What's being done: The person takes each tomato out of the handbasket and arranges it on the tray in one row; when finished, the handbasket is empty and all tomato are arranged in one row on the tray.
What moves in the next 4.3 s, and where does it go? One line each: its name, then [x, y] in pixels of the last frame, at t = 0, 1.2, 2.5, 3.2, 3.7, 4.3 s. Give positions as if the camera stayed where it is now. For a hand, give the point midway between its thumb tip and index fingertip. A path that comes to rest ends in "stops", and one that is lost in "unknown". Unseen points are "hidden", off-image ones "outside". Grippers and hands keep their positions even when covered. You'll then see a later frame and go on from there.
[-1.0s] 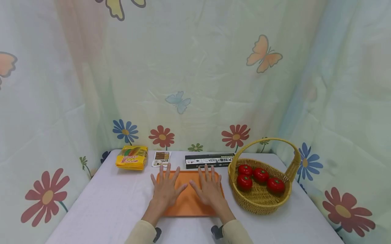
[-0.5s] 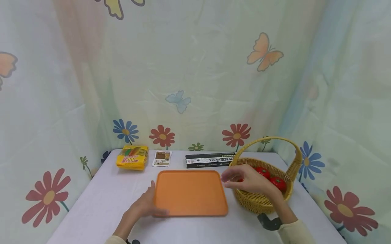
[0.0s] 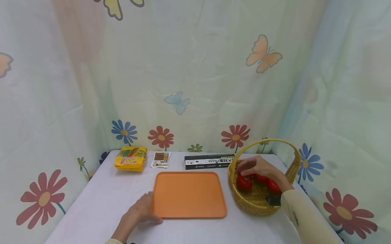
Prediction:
red tomato: [244, 183] [243, 182] [247, 180] [174, 191] [167, 189] [165, 187]
right hand: [247, 170] [249, 183] [251, 176] [178, 188] [173, 185] [170, 185]

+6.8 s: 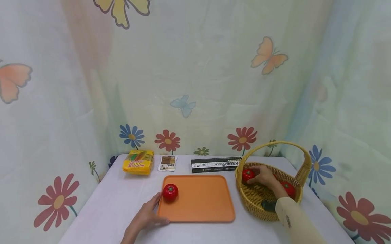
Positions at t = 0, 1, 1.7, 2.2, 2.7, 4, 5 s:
red tomato: [248, 176] [250, 172] [263, 181] [216, 197] [191, 192] stops
right hand: [257, 175] [257, 171] [267, 179] [222, 192] [197, 190] [204, 187] [269, 169]

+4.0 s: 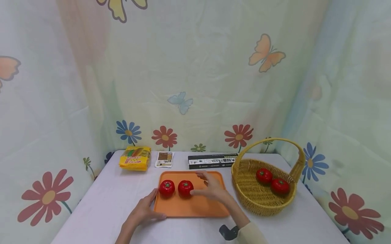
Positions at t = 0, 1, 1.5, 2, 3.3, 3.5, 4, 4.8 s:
red tomato: [264, 176] [264, 176] [258, 176] [257, 176] [215, 189] [207, 188] [203, 190] [204, 189]
right hand: [201, 183] [265, 166] [264, 173] [263, 174] [220, 187] [214, 186] [210, 187] [218, 184]

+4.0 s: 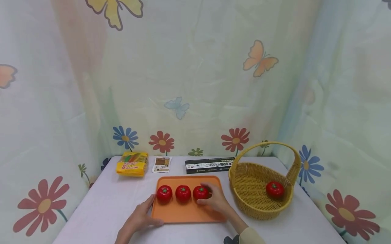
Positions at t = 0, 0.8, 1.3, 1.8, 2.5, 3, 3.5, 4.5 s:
red tomato: [275, 190] [275, 190] [275, 190] [275, 190] [275, 190] [275, 190] [245, 194] [245, 189]
right hand: [207, 191] [215, 187] [255, 176] [268, 173] [257, 179] [254, 175] [251, 187] [250, 184]

